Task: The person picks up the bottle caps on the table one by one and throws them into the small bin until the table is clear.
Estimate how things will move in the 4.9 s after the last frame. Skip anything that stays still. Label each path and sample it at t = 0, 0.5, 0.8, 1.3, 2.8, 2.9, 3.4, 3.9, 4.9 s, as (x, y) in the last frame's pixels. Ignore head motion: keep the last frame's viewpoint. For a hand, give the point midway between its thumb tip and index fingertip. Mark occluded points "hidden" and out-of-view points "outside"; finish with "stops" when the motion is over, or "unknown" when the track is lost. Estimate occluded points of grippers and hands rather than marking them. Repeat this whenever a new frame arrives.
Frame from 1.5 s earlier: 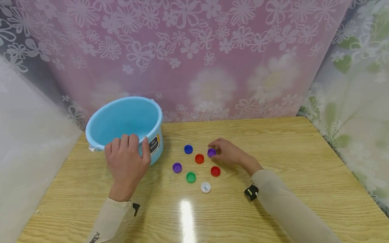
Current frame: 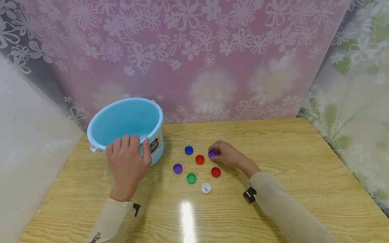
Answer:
purple bottle cap: (212, 154) (213, 154) (213, 151) (210, 134) (160, 113) (157, 113) (153, 117) (154, 118) hidden
right hand: (214, 155) (214, 155) (214, 150) (211, 134) (162, 113) (160, 114) (156, 117) (156, 117) (184, 127)

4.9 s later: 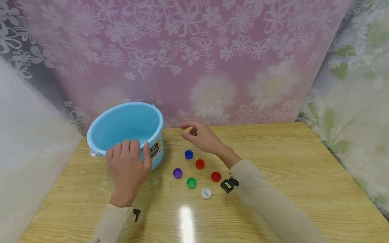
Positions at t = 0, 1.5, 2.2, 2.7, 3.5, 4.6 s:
red bottle cap: (216, 177) (217, 177) (217, 177) (217, 177) (217, 177) (215, 148)
right hand: (184, 131) (219, 179) (219, 180) (219, 180) (219, 179) (217, 148)

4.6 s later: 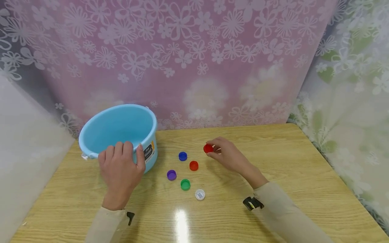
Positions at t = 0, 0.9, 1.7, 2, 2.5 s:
red bottle cap: (208, 148) (190, 131) (158, 120) (150, 124) (147, 124)
right hand: (210, 149) (193, 133) (162, 121) (153, 124) (150, 124)

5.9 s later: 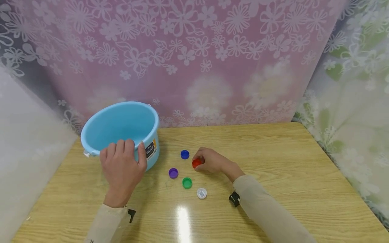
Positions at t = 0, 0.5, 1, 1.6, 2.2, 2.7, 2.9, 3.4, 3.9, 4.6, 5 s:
red bottle cap: (197, 163) (197, 163) (197, 164) (197, 160) (198, 137) (187, 121) (181, 115) (164, 107) (150, 114) (149, 115) hidden
right hand: (199, 165) (199, 165) (199, 165) (199, 160) (200, 137) (189, 121) (183, 115) (166, 107) (153, 114) (152, 114) (165, 112)

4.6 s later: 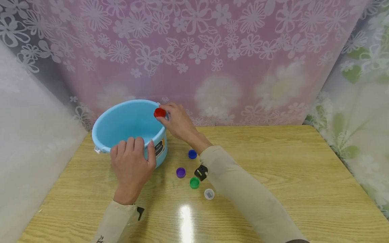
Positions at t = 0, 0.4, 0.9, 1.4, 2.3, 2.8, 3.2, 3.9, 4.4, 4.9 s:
blue bottle cap: (193, 155) (193, 155) (193, 155) (193, 155) (195, 155) (195, 155) (195, 155) (193, 118) (171, 109) (163, 115)
right hand: (162, 113) (175, 111) (188, 126) (194, 151) (196, 155) (196, 156) (196, 155) (195, 117) (174, 109) (166, 115)

